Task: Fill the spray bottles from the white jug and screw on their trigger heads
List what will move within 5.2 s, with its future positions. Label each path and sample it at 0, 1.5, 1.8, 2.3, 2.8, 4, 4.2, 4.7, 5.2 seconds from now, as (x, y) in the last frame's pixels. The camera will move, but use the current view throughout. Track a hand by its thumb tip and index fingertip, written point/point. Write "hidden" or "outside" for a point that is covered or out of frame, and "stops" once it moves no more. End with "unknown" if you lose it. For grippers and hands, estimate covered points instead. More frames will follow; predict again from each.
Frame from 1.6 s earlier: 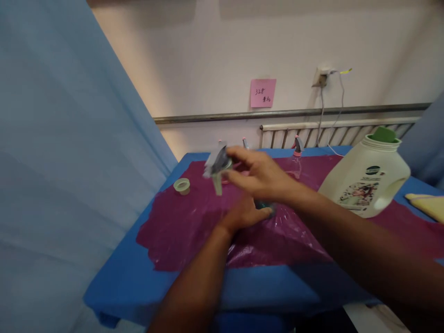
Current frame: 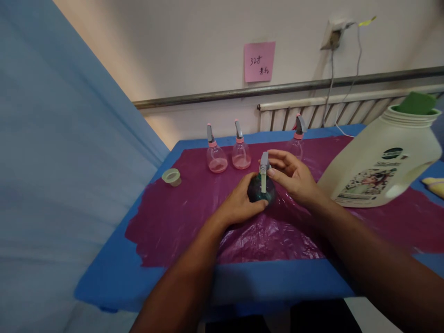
teal spray bottle: (261, 191) (261, 191) (262, 193) (261, 191) (262, 190) (262, 189) (262, 189) (262, 190) (277, 177)
grey and green trigger head: (264, 166) (269, 169) (263, 169) (262, 166) (261, 166) (262, 163) (262, 162) (263, 162) (284, 139)
left hand: (267, 204)/(262, 176) (270, 204)/(265, 178) (270, 203)/(266, 176) (273, 204)/(264, 170) (272, 201)/(262, 167) (271, 201)/(262, 166) (271, 201)/(262, 166) (272, 201)/(262, 165) (265, 193)/(262, 169)
right hand: (266, 171)/(267, 155) (264, 179)/(264, 163) (260, 179)/(265, 172) (256, 179)/(268, 171) (262, 176)/(270, 155) (265, 178)/(267, 155) (262, 179)/(268, 156) (266, 177)/(269, 156) (278, 154)/(282, 143)

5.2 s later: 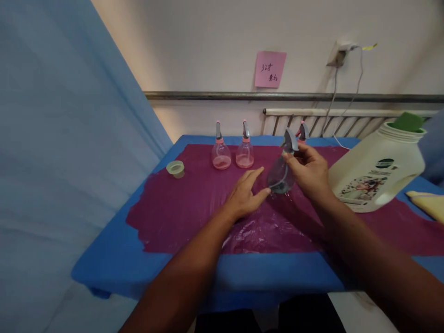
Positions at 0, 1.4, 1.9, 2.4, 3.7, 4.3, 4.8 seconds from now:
teal spray bottle: (280, 176) (273, 150) stops
grey and green trigger head: (290, 142) (277, 129) stops
pink spray bottle: (244, 156) (243, 158) (248, 159) (263, 187) (263, 191) stops
grey and pink trigger head: (246, 130) (245, 132) (251, 133) (270, 157) (268, 166) (269, 166) (271, 164)
left hand: (267, 191)/(266, 168) (254, 184)/(257, 183) (252, 177)/(246, 163) (272, 193)/(261, 176) (272, 199)/(268, 181) stops
right hand: (283, 154)/(287, 146) (243, 143)/(250, 133) (247, 144)/(251, 140) (261, 172)/(269, 167) (264, 180)/(276, 156) (267, 181)/(278, 153) (266, 181)/(280, 155)

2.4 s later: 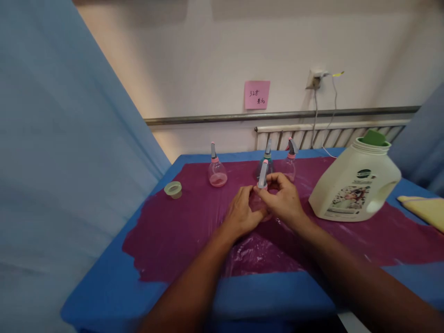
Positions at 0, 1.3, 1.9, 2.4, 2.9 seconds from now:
left hand: (269, 208)/(257, 192) (270, 214)/(265, 196) (272, 215)/(265, 195) (271, 217)/(263, 195) (273, 216)/(269, 193)
right hand: (256, 188)/(264, 183) (260, 196)/(270, 172) (263, 197)/(271, 169) (262, 196)/(273, 171) (265, 194)/(272, 173)

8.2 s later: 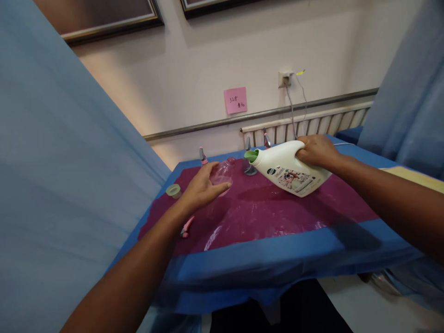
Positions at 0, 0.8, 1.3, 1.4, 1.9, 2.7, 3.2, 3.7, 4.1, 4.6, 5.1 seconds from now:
white jug with green spout: (291, 168) (283, 172) stops
left hand: (230, 184)/(221, 164) (221, 187)/(222, 165) (217, 187)/(221, 167) (217, 187)/(221, 167) (215, 188)/(222, 168) (214, 187)/(224, 168) (214, 186)/(224, 168) (214, 185)/(225, 168) (214, 183)/(225, 167) (215, 177)/(228, 165) (216, 171)/(229, 164)
right hand: (297, 151)/(296, 151) (282, 155)/(283, 155) (278, 156)/(279, 154) stops

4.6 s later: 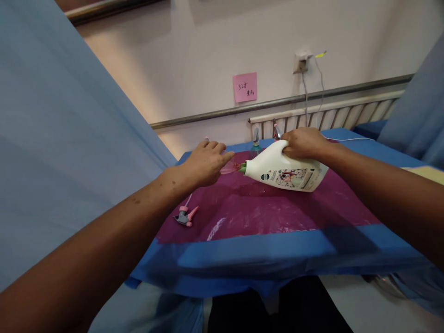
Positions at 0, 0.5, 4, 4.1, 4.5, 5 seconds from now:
pink spray bottle: (228, 166) (230, 165) hidden (239, 187) (240, 186) (243, 185)
grey and pink trigger head: (185, 216) (185, 216) (177, 162) (203, 128) (232, 139) (243, 163)
white jug with green spout: (287, 167) (288, 168) (327, 154) stops
right hand: (281, 149)/(283, 148) (285, 149)/(285, 147) (185, 163)/(178, 157) (198, 140)/(200, 129) (224, 146)/(233, 137) (238, 169)/(239, 167)

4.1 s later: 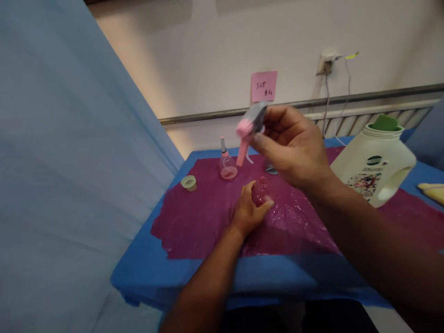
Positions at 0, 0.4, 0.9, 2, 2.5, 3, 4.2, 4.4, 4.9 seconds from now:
grey and pink trigger head: (251, 124) (273, 139) (275, 168) (266, 174) (267, 173) (266, 173) (266, 171) (266, 167) (268, 167)
left hand: (271, 202)/(257, 181) (271, 202)/(257, 181) (274, 203)/(260, 179) (277, 204)/(267, 182) stops
right hand: (244, 139)/(246, 125) (265, 148)/(271, 137) (269, 175)/(265, 172) (259, 184)/(264, 176) (272, 178)/(271, 157) (263, 183)/(264, 164) (267, 180)/(266, 163) (263, 182)/(266, 164) (267, 181)/(267, 163)

